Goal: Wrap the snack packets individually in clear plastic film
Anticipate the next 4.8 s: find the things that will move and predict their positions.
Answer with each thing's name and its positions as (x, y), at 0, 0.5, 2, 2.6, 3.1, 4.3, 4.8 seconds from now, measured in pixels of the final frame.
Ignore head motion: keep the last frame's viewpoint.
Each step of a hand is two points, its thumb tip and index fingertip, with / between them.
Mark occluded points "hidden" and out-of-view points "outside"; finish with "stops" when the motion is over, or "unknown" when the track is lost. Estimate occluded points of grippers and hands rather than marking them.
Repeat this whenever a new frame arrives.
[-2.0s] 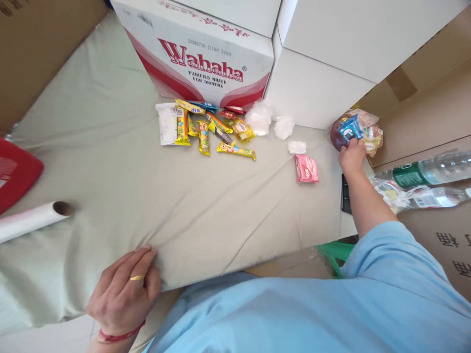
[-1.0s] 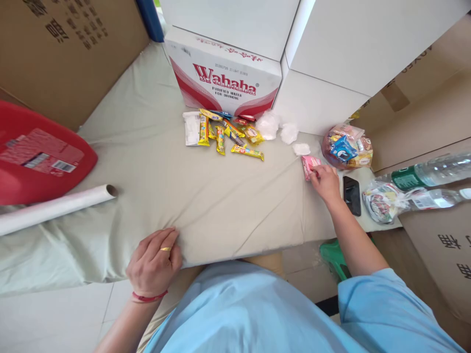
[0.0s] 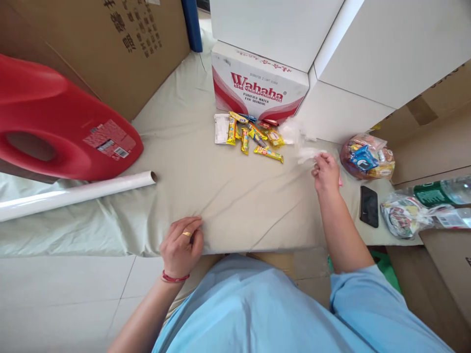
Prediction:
clear plastic film sheet: (293, 163) (272, 206) (250, 218) (247, 209) (247, 208) (258, 203) (217, 210)
folded wad of plastic film: (287, 163) (255, 205) (296, 164) stops
left hand: (197, 228)/(204, 223) (269, 223)/(253, 192) (226, 216)/(224, 223) (221, 207)/(224, 213) (237, 206)/(234, 216) (206, 199)/(197, 188) (207, 215)/(219, 224)

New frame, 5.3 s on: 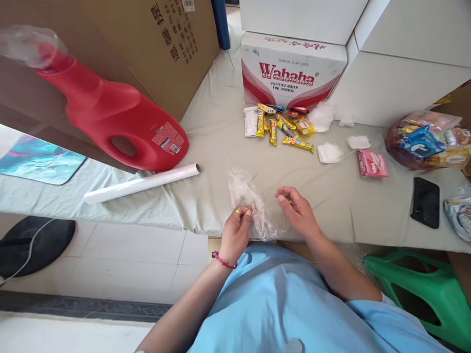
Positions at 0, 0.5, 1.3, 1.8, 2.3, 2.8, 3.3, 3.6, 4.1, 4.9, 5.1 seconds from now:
clear plastic film sheet: (249, 202) (262, 192) (289, 202) (309, 209) (296, 209) (273, 192) (283, 176) (281, 175) (304, 179) (284, 191) (281, 182)
left hand: (253, 210)/(254, 215) (227, 201)/(229, 206) (252, 192)/(259, 191) (288, 186)/(280, 192) (282, 188)/(287, 186) (236, 187)/(231, 184) (248, 194)/(260, 185) (234, 176)/(234, 172) (293, 191)/(286, 183) (275, 181)/(268, 185) (261, 176)/(255, 181)
right hand: (279, 197)/(275, 195) (293, 185)/(294, 188) unknown

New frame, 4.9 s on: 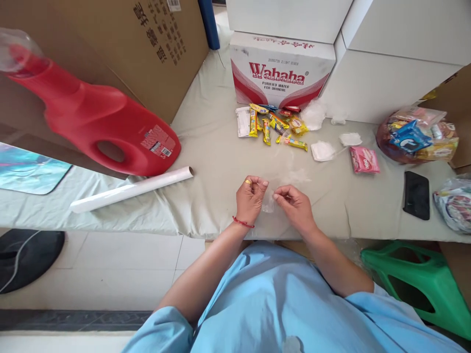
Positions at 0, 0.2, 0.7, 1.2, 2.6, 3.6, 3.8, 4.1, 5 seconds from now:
clear plastic film sheet: (278, 191) (273, 181) (279, 183) (260, 182) (272, 193) (275, 181) (275, 181) (277, 181) (272, 189)
left hand: (269, 181)/(263, 185) (255, 177)/(249, 182) (234, 178)/(233, 185) (221, 182)/(222, 187) (245, 198)/(240, 181) (244, 197)/(241, 183) (235, 193)/(233, 184) (243, 194)/(246, 187) (222, 180)/(228, 174)
right hand: (273, 196)/(276, 194) (293, 191)/(296, 192) (323, 210)/(318, 207) (297, 174)/(292, 173) (289, 210)/(277, 211) (257, 187)/(252, 188) (243, 207)/(237, 198) (244, 212)/(237, 199) (245, 218)/(229, 214)

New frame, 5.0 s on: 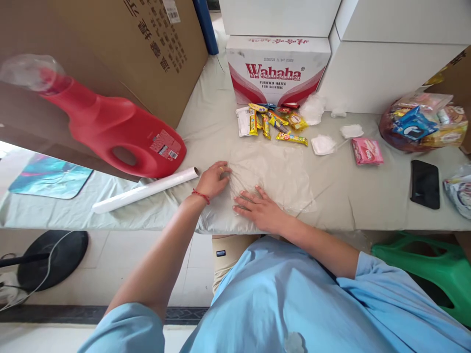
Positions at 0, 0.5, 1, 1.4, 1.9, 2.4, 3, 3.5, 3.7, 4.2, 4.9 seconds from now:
white snack packet: (243, 122) (243, 122) (243, 122) (243, 122) (244, 124) (241, 115) (273, 162) (267, 180) (267, 180) (264, 177) (261, 177)
left hand: (226, 178)/(231, 172) (251, 174)/(249, 166) (255, 183)/(250, 167) (256, 183)/(249, 167) (256, 183)/(249, 166) (256, 183)/(249, 167) (254, 181)/(249, 166) (249, 178)/(249, 166) (249, 179)/(249, 166) (246, 178)/(245, 165) (243, 178)/(240, 165)
right hand: (249, 213)/(234, 210) (242, 226)/(231, 219) (275, 169)/(274, 158) (270, 145)/(268, 135) (255, 129)/(261, 132) (236, 123)/(242, 117) (276, 171)/(269, 153) (273, 186)/(265, 171) (272, 188)/(265, 173) (269, 184)/(262, 169) (267, 184)/(257, 171)

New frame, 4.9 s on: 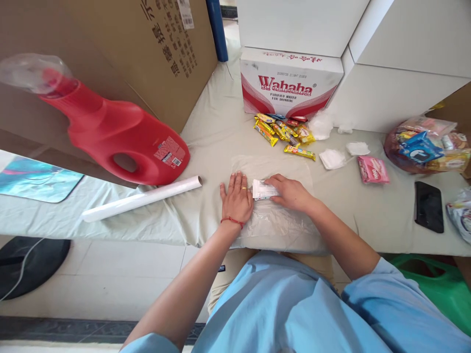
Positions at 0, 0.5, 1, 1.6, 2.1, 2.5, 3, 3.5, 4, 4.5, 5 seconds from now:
clear plastic film sheet: (274, 206) (274, 206) (274, 206) (271, 205) (268, 178) (271, 176) (272, 175) (275, 187) (273, 188) (288, 188) (285, 189)
white snack packet: (266, 189) (268, 189) (268, 189) (275, 190) (275, 190) (278, 189) (278, 189) (273, 187) (267, 189) (272, 188) (276, 187)
left hand: (249, 190)/(246, 175) (249, 189)/(245, 176) (238, 205)/(247, 194) (233, 212)/(235, 215) unknown
right hand: (273, 198)/(264, 183) (273, 197)/(264, 183) (276, 197)/(267, 180) (306, 223)/(299, 224) (299, 174)/(297, 177) (296, 161)/(292, 161) (272, 163)/(272, 162) (278, 198)/(266, 195) (276, 201)/(263, 201) (274, 200)/(267, 203) (315, 197)/(307, 192)

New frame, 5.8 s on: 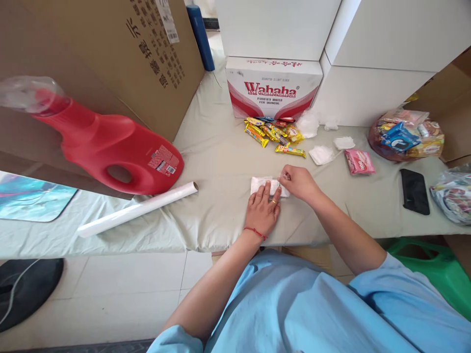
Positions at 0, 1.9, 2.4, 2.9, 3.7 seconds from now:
clear plastic film sheet: (269, 186) (299, 212) (394, 189) (377, 167) (379, 160)
white snack packet: (269, 186) (296, 211) (391, 188) (377, 168) (379, 160)
left hand: (277, 205)/(280, 190) (280, 215)/(274, 210) (242, 211)/(239, 210) (242, 218)/(245, 217) (243, 221)/(247, 218)
right hand: (280, 178)/(282, 179) (298, 209)/(292, 198) (387, 185)/(383, 179) (380, 169)/(378, 164) unknown

